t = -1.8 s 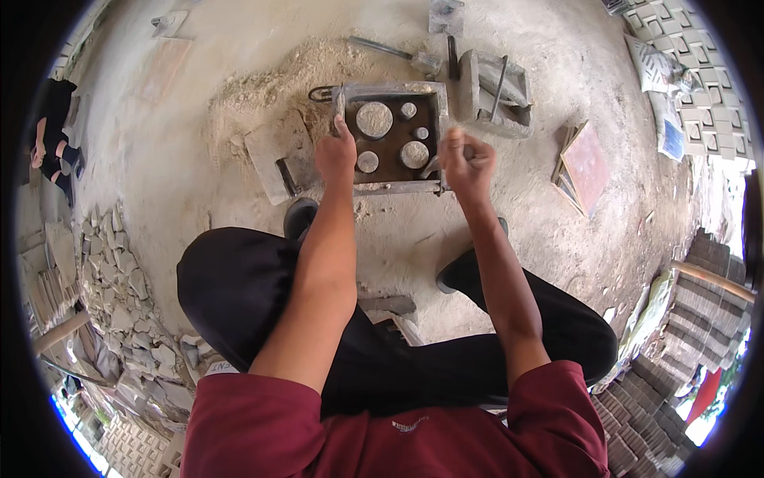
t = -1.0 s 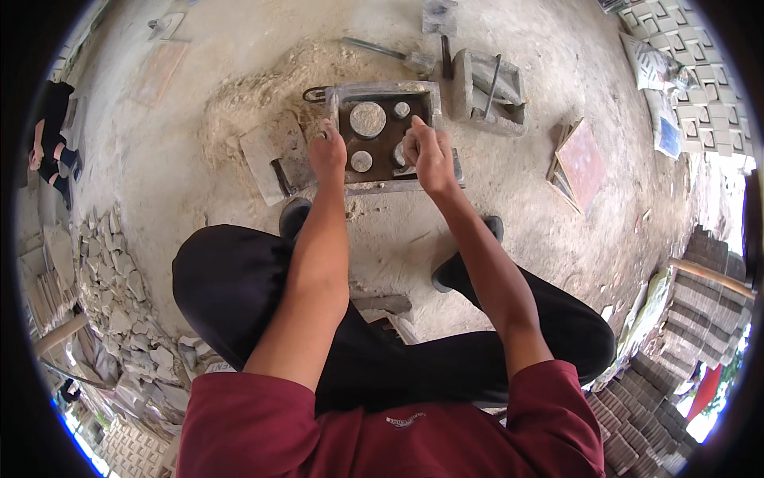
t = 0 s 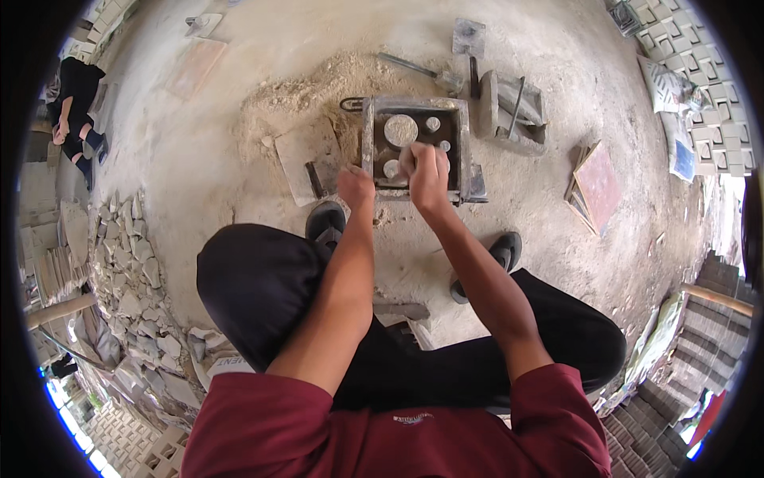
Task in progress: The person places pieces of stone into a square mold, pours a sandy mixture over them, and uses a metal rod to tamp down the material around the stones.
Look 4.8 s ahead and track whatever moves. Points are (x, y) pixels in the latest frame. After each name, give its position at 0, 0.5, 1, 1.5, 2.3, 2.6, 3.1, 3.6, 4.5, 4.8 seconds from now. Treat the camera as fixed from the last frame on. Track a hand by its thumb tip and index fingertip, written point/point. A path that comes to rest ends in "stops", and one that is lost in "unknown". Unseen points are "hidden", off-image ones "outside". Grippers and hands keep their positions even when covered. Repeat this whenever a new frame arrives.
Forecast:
T-shaped metal tamping rod: (411, 171) (425, 179) (458, 178) (434, 176) (380, 168) (385, 155) (380, 123) (387, 127) (379, 169) (381, 172)
left hand: (352, 164)/(352, 169) (345, 162)/(346, 170) (359, 165)/(357, 171) (352, 165)/(351, 171) (353, 161)/(354, 166) (356, 164)/(356, 170) (350, 163)/(351, 169) (356, 164)/(357, 168) (355, 154)/(358, 153) (358, 164)/(356, 166)
right hand: (417, 145)/(416, 172) (435, 156)/(433, 177) (468, 147)/(467, 170) (446, 151)/(445, 174) (368, 134)/(380, 171) (412, 117)/(397, 151) (400, 75)/(389, 107) (387, 76)/(387, 101) (391, 143)/(388, 170) (392, 149)/(384, 171)

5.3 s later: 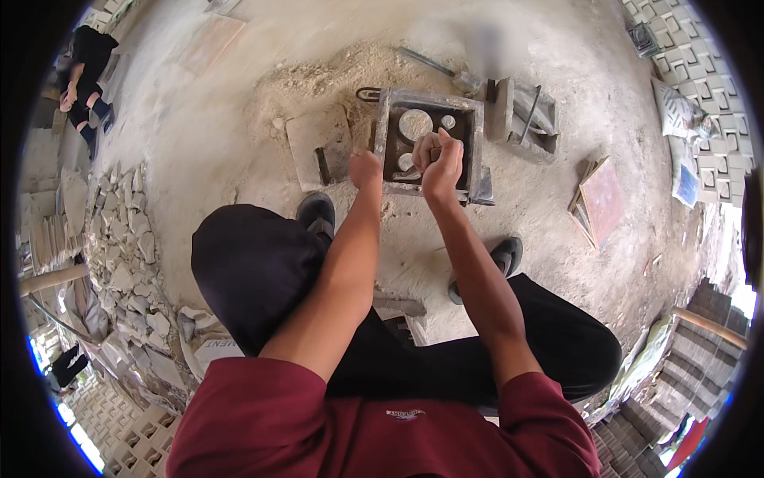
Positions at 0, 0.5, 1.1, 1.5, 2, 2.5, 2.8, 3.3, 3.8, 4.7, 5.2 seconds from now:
T-shaped metal tamping rod: (415, 168) (409, 163) (433, 174) (436, 170) (452, 173) (432, 156) (417, 136) (432, 139) (417, 134) (399, 138) (390, 101)
left hand: (359, 145)/(362, 153) (361, 146)/(365, 156) (366, 133)/(379, 155) (363, 134)/(375, 157) (363, 129)/(374, 152) (359, 134)/(368, 156) (366, 132)/(375, 154) (368, 134)/(376, 156) (367, 132)/(380, 154) (352, 140)/(367, 158) (357, 139)/(368, 158)
right hand: (446, 131)/(432, 166) (427, 132)/(418, 161) (444, 147)/(442, 172) (456, 145)/(455, 169) (474, 144)/(467, 169) (466, 128)/(449, 145) (434, 109)/(427, 135) (455, 111)/(453, 136) (430, 102)/(432, 129) (421, 100)/(413, 135) (398, 52)/(396, 80)

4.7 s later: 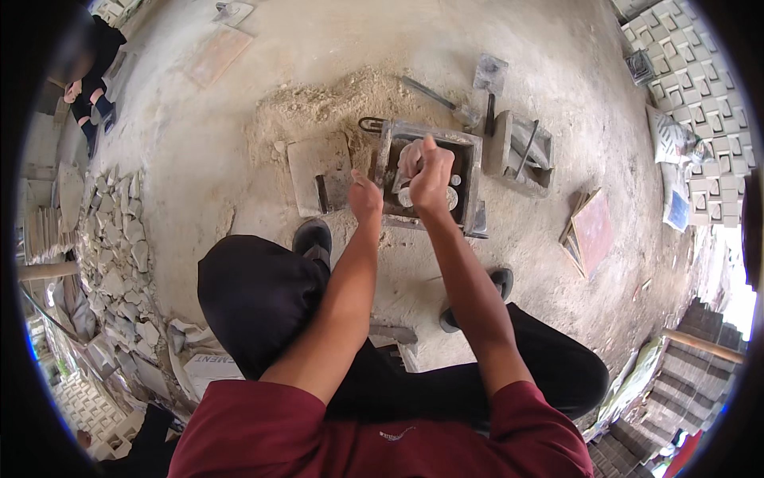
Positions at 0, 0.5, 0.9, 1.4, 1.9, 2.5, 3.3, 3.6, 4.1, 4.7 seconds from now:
T-shaped metal tamping rod: (405, 174) (397, 136) (399, 154) (405, 169) (406, 179) (400, 187) (409, 130) (422, 126) (437, 127) (464, 137)
left hand: (355, 169)/(368, 186) (360, 168)/(369, 186) (365, 168)/(375, 187) (371, 170)/(378, 187) (368, 168)/(377, 184) (368, 169)/(377, 186) (370, 166)/(378, 182) (373, 167)/(377, 176) (370, 169)/(372, 182) (373, 163)/(374, 176)
right hand: (429, 139)/(418, 172) (408, 88)/(405, 116) (397, 112)/(402, 132) (414, 143)/(413, 166) (423, 148)/(424, 175) (433, 158)/(426, 187) (420, 86)/(417, 113) (446, 87)/(438, 114) (463, 84)/(455, 110) (483, 105)/(475, 125)

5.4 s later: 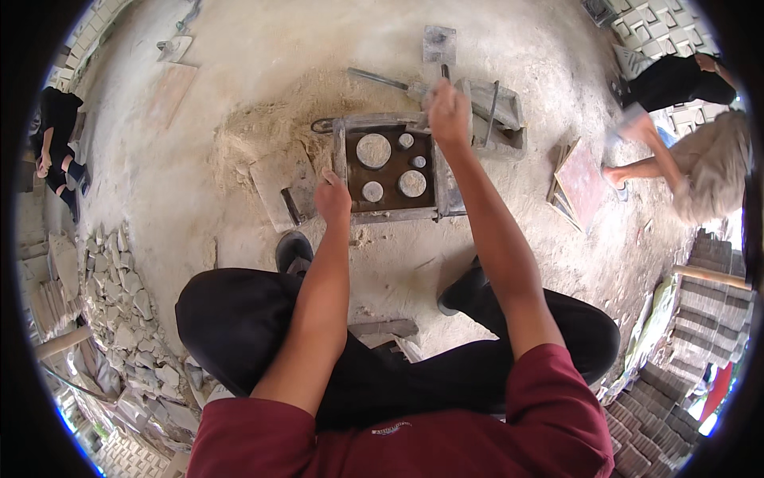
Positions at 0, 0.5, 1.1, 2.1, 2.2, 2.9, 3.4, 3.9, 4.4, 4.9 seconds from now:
T-shaped metal tamping rod: (426, 121) (425, 133) (443, 134) (439, 175) (433, 174) (410, 150) (403, 158) (398, 167) (388, 178) (363, 169)
right hand: (445, 84)/(433, 104) (437, 84)/(430, 112) (467, 90)/(456, 117) (475, 147)/(467, 177) (461, 144)/(458, 173) (451, 99)/(438, 127) (425, 113)/(423, 145) (422, 128)/(417, 154) (411, 151)/(414, 175) (367, 133)/(371, 158)

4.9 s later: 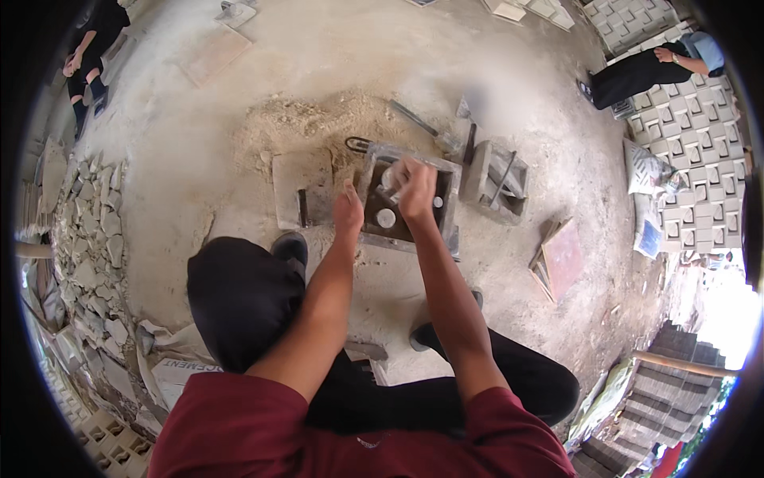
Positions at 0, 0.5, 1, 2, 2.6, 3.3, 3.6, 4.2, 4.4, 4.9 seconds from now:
T-shaped metal tamping rod: (395, 191) (389, 193) (411, 207) (428, 202) (424, 170) (407, 147) (443, 161) (450, 167) (452, 173) (457, 172)
left hand: (350, 181)/(356, 198) (346, 175)/(352, 199) (349, 174)/(352, 196) (377, 185)/(367, 163) (368, 183)/(355, 164) (371, 182)/(356, 162) (370, 186)/(359, 176) stops
right hand: (410, 161)/(405, 184) (409, 165)/(410, 189) (444, 176)/(433, 199) (475, 172)/(454, 190) (453, 140)/(447, 162) (423, 129)/(426, 147) (453, 138)/(451, 161) (470, 145)/(464, 165) (474, 151)/(464, 170) (484, 150)/(470, 167)

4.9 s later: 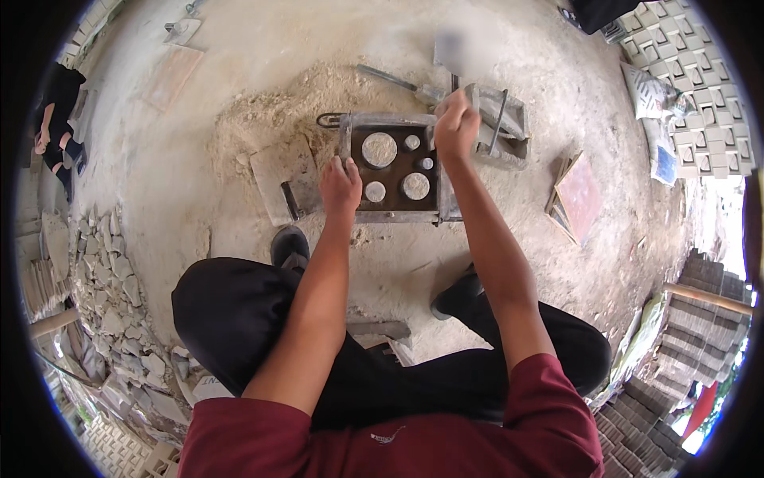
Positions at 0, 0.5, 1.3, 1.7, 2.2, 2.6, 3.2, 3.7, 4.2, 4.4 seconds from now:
T-shaped metal tamping rod: (436, 129) (443, 134) (449, 187) (445, 192) (432, 199) (416, 198) (392, 193) (356, 198) (359, 193) (358, 179)
left hand: (352, 160)/(340, 158) (350, 161)/(338, 160) (349, 160)/(338, 161) (351, 157)/(340, 159) (349, 158)/(338, 160) (343, 160)/(344, 167) (339, 165)/(342, 170) (333, 176)/(345, 182) (319, 185)/(332, 191) (313, 185)/(329, 194)
right hand: (461, 98)/(450, 120) (466, 94)/(454, 121) (473, 146)/(459, 175) (484, 164)/(459, 189) (461, 175)/(442, 194) (420, 169)/(415, 192) (394, 163)/(398, 191) (373, 163)/(374, 192) (372, 135)/(376, 174) (391, 105)/(387, 151)

